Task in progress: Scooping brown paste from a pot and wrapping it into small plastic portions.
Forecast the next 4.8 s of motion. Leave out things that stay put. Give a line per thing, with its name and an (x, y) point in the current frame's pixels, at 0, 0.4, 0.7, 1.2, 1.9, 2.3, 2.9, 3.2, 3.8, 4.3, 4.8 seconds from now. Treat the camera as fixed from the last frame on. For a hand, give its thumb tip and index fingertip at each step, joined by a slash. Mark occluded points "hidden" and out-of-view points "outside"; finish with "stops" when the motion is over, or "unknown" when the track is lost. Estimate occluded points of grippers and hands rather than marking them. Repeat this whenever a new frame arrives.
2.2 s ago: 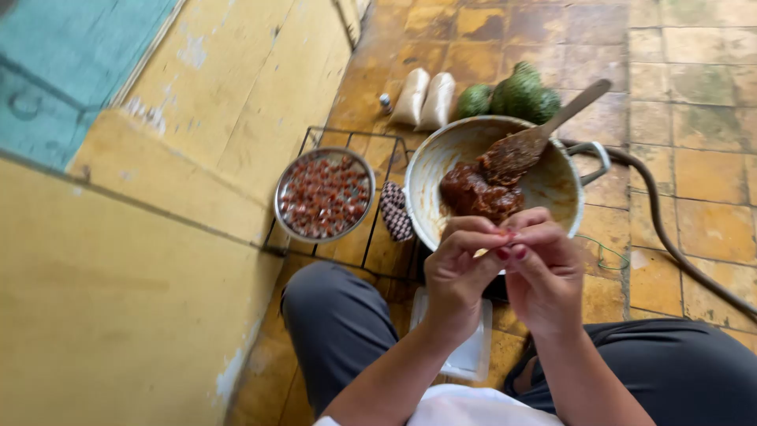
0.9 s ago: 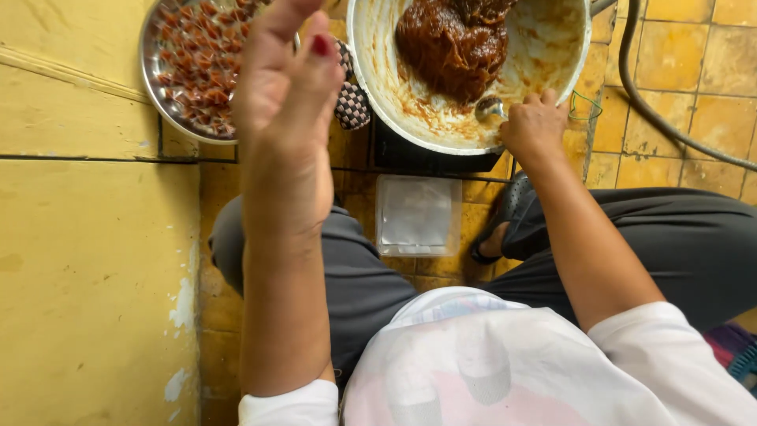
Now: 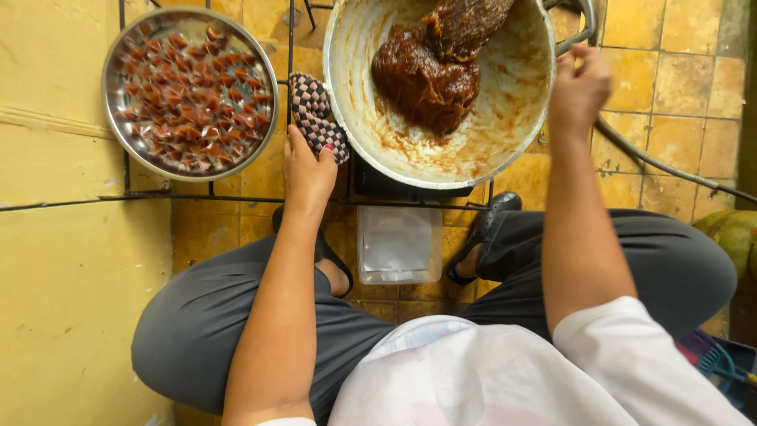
large aluminium pot of brown paste: (439, 73) (448, 76) (457, 77) (456, 80) (451, 80) (453, 73) (448, 93) (446, 100) stops
checkered pot holder: (317, 116) (320, 126) (341, 151) (362, 174) (351, 172) (360, 179) (362, 172) stops
metal spoon: (568, 60) (632, 5) (603, 23) (551, 55) outside (540, 46) (445, 136) (431, 119) (444, 124) (436, 136) (436, 135)
left hand: (323, 147)/(288, 126) (315, 137)/(315, 130) (337, 162)/(332, 154) (361, 185)/(351, 187) (354, 182)/(333, 168) (363, 191)/(344, 182) (365, 186)/(341, 172) (364, 186)/(353, 183) stops
right hand: (564, 62)/(566, 51) (594, 45)/(594, 35) (604, 16)/(615, 22) (552, 84)/(544, 77) (580, 15)/(584, 7) outside (471, 155)/(457, 141) (460, 143)/(437, 116) (483, 148)/(451, 121) (486, 148)/(448, 130) (482, 151)/(452, 134)

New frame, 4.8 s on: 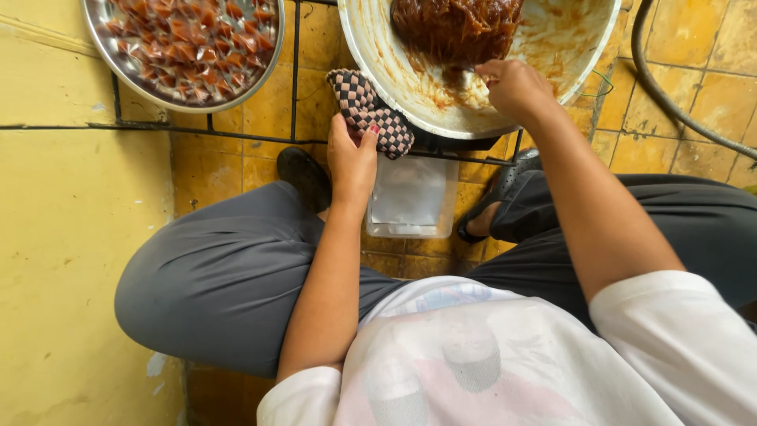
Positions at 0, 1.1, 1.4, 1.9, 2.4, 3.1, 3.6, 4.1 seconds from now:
metal spoon: (458, 73) (471, 74) (463, 82) (477, 75) (470, 72) (486, 59) (565, 82) (626, 80)
left hand: (371, 130)/(359, 123) (372, 132)/(357, 117) (372, 131)/(358, 118) (372, 130)/(358, 120) (371, 131)/(357, 119) (381, 164)/(355, 156) (395, 214)/(407, 196) (407, 208)/(418, 200)
right hand: (509, 95)/(476, 73) (509, 79)/(486, 75) (497, 90)/(478, 93) (503, 96)/(482, 76) (511, 89)/(486, 68) (524, 84)/(505, 73) (622, 109)/(586, 79) (681, 125)/(647, 87)

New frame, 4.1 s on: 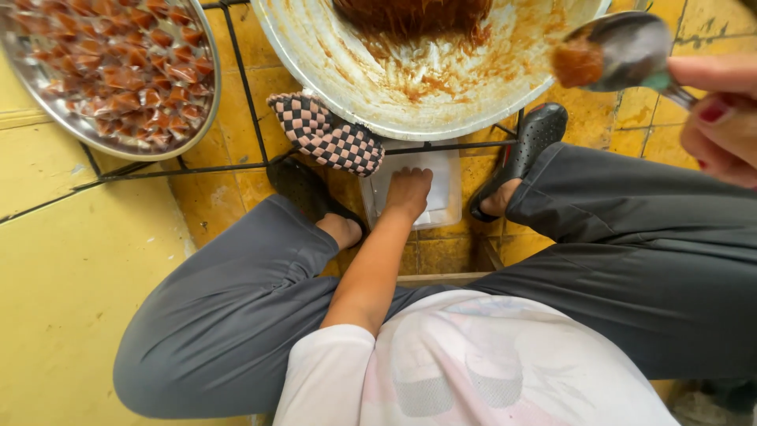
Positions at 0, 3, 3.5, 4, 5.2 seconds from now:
checkered pot holder: (326, 134) (332, 146) (213, 228) hidden hidden
metal spoon: (633, 54) hidden hidden hidden (694, 171)
clear plastic container of wrappers: (414, 186) (414, 186) (414, 186) (414, 186) (332, 232)
clear plastic wrapper for a dab of paste: hidden (616, 124) (616, 130) (616, 138) (597, 169)
left hand: (413, 194)/(424, 182) (331, 128)/(285, 89) (199, 200)/(183, 202) (99, 400)/(85, 384) (280, 256)/(288, 249)
right hand: (715, 112)/(664, 61) (696, 111)/(682, 78) unknown

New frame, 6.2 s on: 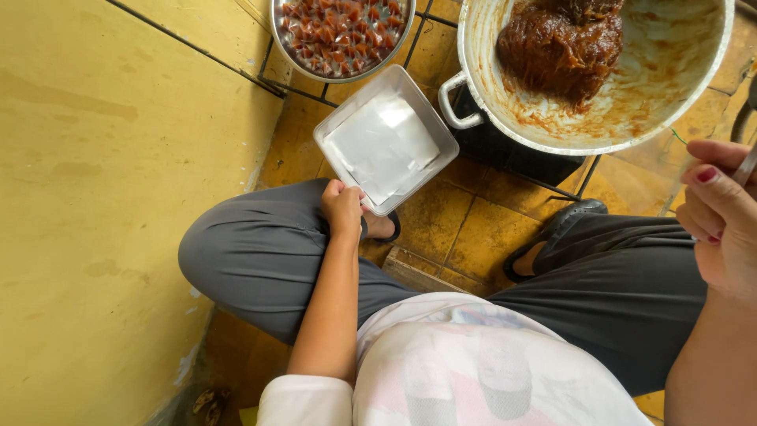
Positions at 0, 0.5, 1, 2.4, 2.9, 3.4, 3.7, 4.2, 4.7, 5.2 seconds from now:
metal spoon: (746, 163) (746, 129) (731, 124) hidden (736, 134) (703, 90) (724, 92) (705, 103) (692, 85) (694, 55)
clear plastic container of wrappers: (386, 140) (409, 122) (403, 116) (409, 125) (401, 100) (405, 111) (403, 96) (405, 105) stops
clear plastic wrapper for a dab of paste: (665, 160) (659, 171) (642, 171) (636, 186) (640, 188) (595, 177) (615, 173) (608, 171) (608, 155) (608, 134)
left hand: (358, 194)/(349, 197) (405, 176)/(393, 182) (375, 147)/(369, 161) (379, 94)/(369, 84) (348, 82)/(352, 75) (371, 79)/(361, 65) (354, 78)/(360, 75) (353, 92)/(359, 85) (366, 60)/(342, 35) (591, 129)/(593, 131)
right hand: (699, 170)/(690, 145) (694, 172)/(683, 149) (681, 172)/(669, 147) (687, 179)/(675, 158) (686, 187)/(675, 163) (652, 161)/(644, 141) (661, 169)/(654, 151) (653, 170)/(645, 150) (644, 157)/(635, 139) (628, 141)/(631, 111)

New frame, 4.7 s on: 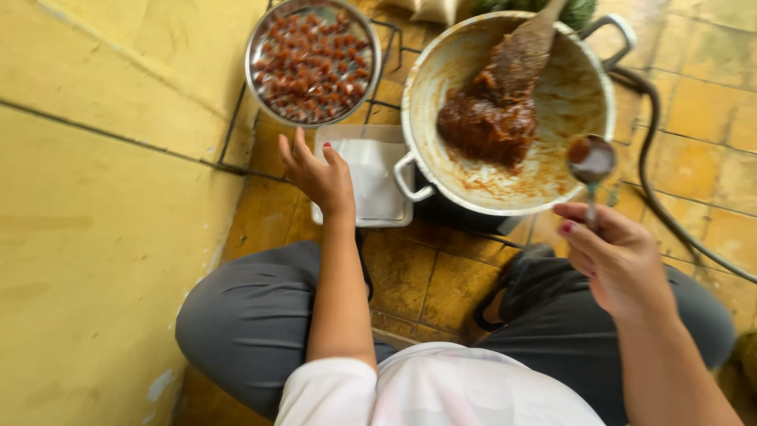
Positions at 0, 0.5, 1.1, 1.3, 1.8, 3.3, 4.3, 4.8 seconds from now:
metal spoon: (590, 168) (584, 156) (412, 126) (372, 128) (367, 127) (467, 221) (496, 233) (599, 146)
clear plastic wrapper for a dab of paste: (540, 226) (535, 214) hidden hidden hidden (440, 214) (462, 224) (428, 193)
left hand: (323, 150)/(298, 131) (522, 210)/(523, 211) (309, 197)/(309, 162) (271, 202)/(227, 162) (288, 193)/(286, 163) (448, 237)/(425, 174) (456, 237)/(438, 178) (422, 212)/(396, 163)
right hand: (568, 226)/(558, 210) (551, 222)/(549, 196) (402, 176)/(405, 159) (374, 171)/(376, 157) (378, 173)/(369, 164) (489, 229)/(476, 246) (519, 236)/(499, 244) (613, 189)/(594, 189)

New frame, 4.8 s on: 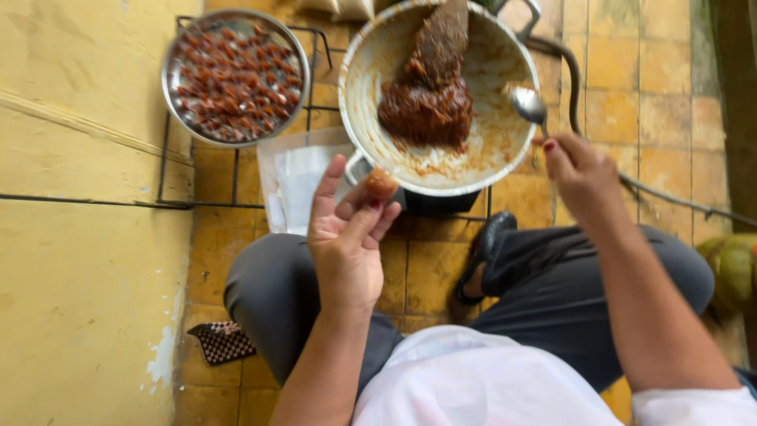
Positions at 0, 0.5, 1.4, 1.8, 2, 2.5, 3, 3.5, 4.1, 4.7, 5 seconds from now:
metal spoon: (530, 109) (482, 144) (483, 169) stops
clear plastic wrapper for a dab of paste: (378, 186) (371, 185) (280, 198) (306, 185) (287, 193) (216, 235) (244, 224) (365, 190) (404, 195) (429, 206) (424, 208)
left hand: (376, 206)/(340, 162) (366, 209)/(331, 167) (286, 227)/(235, 186) (312, 214)/(267, 171) (301, 220)/(250, 179) (219, 261)/(171, 231) (244, 250)/(200, 218) (361, 211)/(326, 174) (378, 197)/(384, 192) (405, 203)/(413, 200) (405, 203)/(410, 197)
right hand: (551, 147)/(534, 150) (499, 154)/(506, 169) (642, 174)/(636, 202) (691, 265)/(709, 260) (577, 244)/(579, 233) (331, 218)/(309, 213) (297, 187)/(293, 182) (386, 206)/(380, 191) (463, 205)/(442, 186) (451, 206)/(432, 197) (463, 206)/(429, 196)

